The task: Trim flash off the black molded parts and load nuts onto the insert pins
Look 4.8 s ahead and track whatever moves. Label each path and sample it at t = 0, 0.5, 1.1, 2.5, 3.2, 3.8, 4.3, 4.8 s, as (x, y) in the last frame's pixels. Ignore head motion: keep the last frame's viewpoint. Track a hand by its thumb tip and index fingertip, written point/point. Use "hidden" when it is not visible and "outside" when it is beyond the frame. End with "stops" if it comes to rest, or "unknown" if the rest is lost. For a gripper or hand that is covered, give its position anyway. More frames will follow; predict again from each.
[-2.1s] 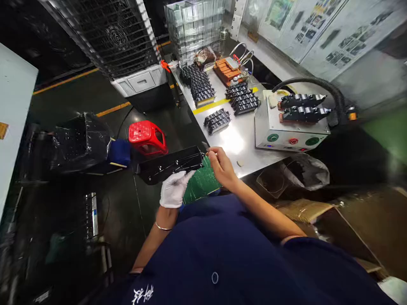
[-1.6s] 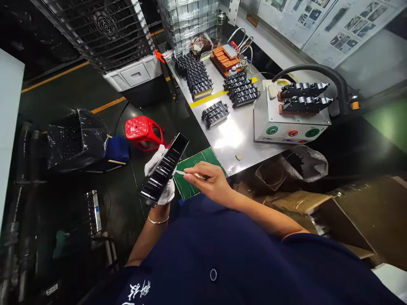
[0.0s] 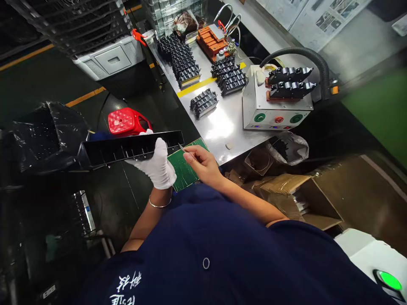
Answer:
long black molded plastic part: (134, 149) (128, 147) (122, 144) (173, 151) (171, 176) (171, 187) (175, 181) (175, 163)
slim metal trimming knife: (185, 151) (186, 153) (187, 157) (198, 158) (209, 140) (204, 144) (201, 145) (199, 135)
right hand: (185, 155)/(183, 153) (186, 155)/(184, 154) (185, 157)/(183, 157) (190, 164)/(189, 162) (205, 150)/(204, 147) (199, 148)/(198, 147) (194, 143)/(204, 156) (197, 136)/(200, 146)

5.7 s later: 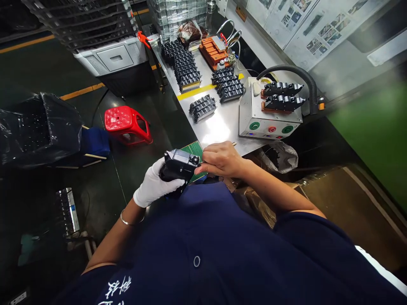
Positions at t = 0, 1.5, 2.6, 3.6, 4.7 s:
long black molded plastic part: (179, 169) (176, 175) (176, 178) (174, 173) (173, 157)
slim metal trimming knife: (213, 160) (204, 163) (205, 160) (207, 164) (195, 145)
left hand: (185, 179)/(177, 156) (177, 180)/(170, 166) (175, 183)/(177, 172) (176, 179)/(176, 162) (170, 156)/(172, 149)
right hand: (194, 174)/(213, 166) (198, 161)/(209, 167) (191, 190)/(201, 172) (196, 180)/(204, 172) (194, 149)/(187, 147)

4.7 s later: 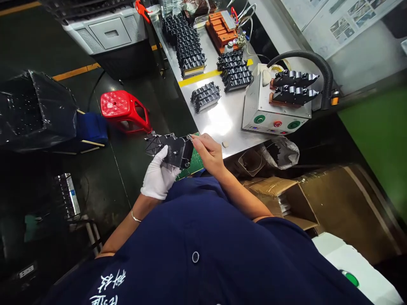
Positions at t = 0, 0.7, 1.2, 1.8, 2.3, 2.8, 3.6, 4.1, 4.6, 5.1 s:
long black molded plastic part: (170, 150) (168, 152) (159, 152) (169, 155) (164, 155) (178, 138) (161, 153) (155, 153) (158, 153) (164, 155)
slim metal trimming knife: (195, 138) (192, 146) (201, 171) (204, 160) (215, 138) (225, 142) (199, 148) (190, 153) stops
left hand: (167, 148)/(170, 141) (163, 150)/(165, 139) (165, 166)/(166, 147) (169, 157)/(172, 150) (160, 148)/(182, 149) unknown
right hand: (194, 142)/(186, 139) (192, 146)/(195, 148) (193, 191)/(199, 176) (193, 174)/(206, 166) (208, 146)/(204, 146) (209, 144)/(212, 129) (190, 150)/(191, 154) (191, 156)/(191, 157) (183, 166)/(195, 157) (188, 154)/(196, 154)

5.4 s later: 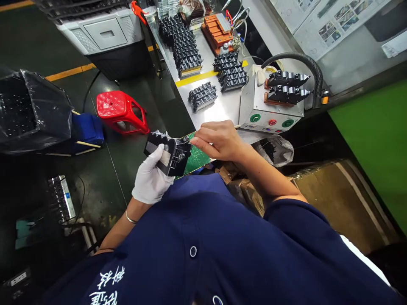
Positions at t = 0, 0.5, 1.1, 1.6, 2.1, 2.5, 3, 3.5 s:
long black molded plastic part: (168, 152) (174, 159) (155, 143) (161, 144) (158, 147) (153, 146) (148, 152) (125, 142)
slim metal trimming knife: (191, 142) (202, 163) (178, 135) (180, 133) (181, 140) (185, 137) (194, 130) (195, 149)
left hand: (161, 150)/(159, 142) (164, 153)/(168, 145) (149, 145)/(151, 129) (149, 143)/(154, 136) (150, 144)/(153, 131) (152, 141)/(153, 128) (155, 150)/(153, 144) (164, 149)/(155, 143)
right hand: (191, 141)/(202, 146) (202, 166)/(219, 163) (179, 137)/(177, 144) (188, 130)/(182, 137) (183, 142)/(183, 148) (185, 139)/(184, 145) (194, 121)/(190, 133) (185, 146)/(195, 158)

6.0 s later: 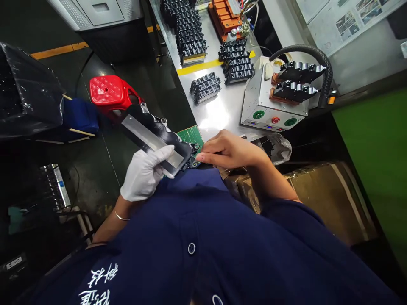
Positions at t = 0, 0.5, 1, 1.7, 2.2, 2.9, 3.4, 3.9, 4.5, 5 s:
long black molded plastic part: (159, 141) (173, 147) (173, 149) (171, 147) (176, 148) (167, 157) (183, 175) (179, 166) (177, 165) (177, 163)
slim metal trimming knife: (205, 153) (214, 146) (222, 136) (223, 133) (208, 142) (204, 140) (201, 136) (193, 150) (189, 148) (189, 149)
left hand: (172, 158)/(172, 147) (176, 148)/(180, 148) (173, 149)/(178, 148) (172, 146)/(176, 142) (169, 144)/(170, 145) (157, 132)/(156, 149) (178, 153)/(172, 161) (169, 145)/(166, 156) (168, 142)/(163, 154) (168, 141)/(163, 153)
right hand: (197, 158)/(216, 162) (194, 172)/(202, 149) (194, 176)/(202, 150) (196, 171)/(204, 151) (194, 176)/(177, 148) (187, 143)/(183, 140) (187, 142)/(187, 138) (192, 149)/(206, 158) (189, 148)/(208, 157) (188, 149)/(210, 157)

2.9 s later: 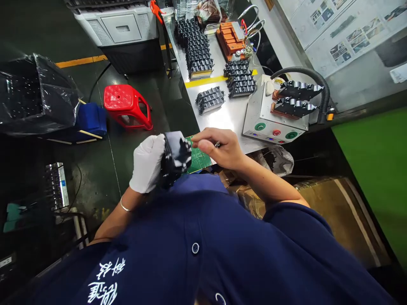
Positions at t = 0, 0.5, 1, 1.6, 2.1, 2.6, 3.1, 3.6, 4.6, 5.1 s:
long black molded plastic part: (174, 158) (188, 175) (185, 167) (182, 166) (183, 164) (178, 155) (182, 151) (176, 147) (253, 132) (306, 154)
slim metal trimming knife: (209, 144) (206, 141) (198, 152) (195, 151) (195, 152) (203, 152) (214, 148) (216, 144) (326, 90) (331, 137)
left hand: (167, 135)/(165, 150) (185, 155)/(179, 162) (177, 147)/(173, 157) (176, 145)/(170, 156) (176, 144)/(170, 154) (166, 132)/(163, 149) (188, 155)/(182, 152) (183, 156)/(180, 151) (261, 114)/(246, 119) (319, 147)/(296, 150)
right hand: (195, 146)/(190, 144) (193, 145)/(193, 142) (197, 151)/(209, 161) (195, 150)/(211, 160) (195, 152)/(213, 160) (188, 176)/(187, 148) (189, 158)/(187, 138) (190, 160)/(184, 133) (339, 100)/(294, 112) (364, 175)/(325, 153)

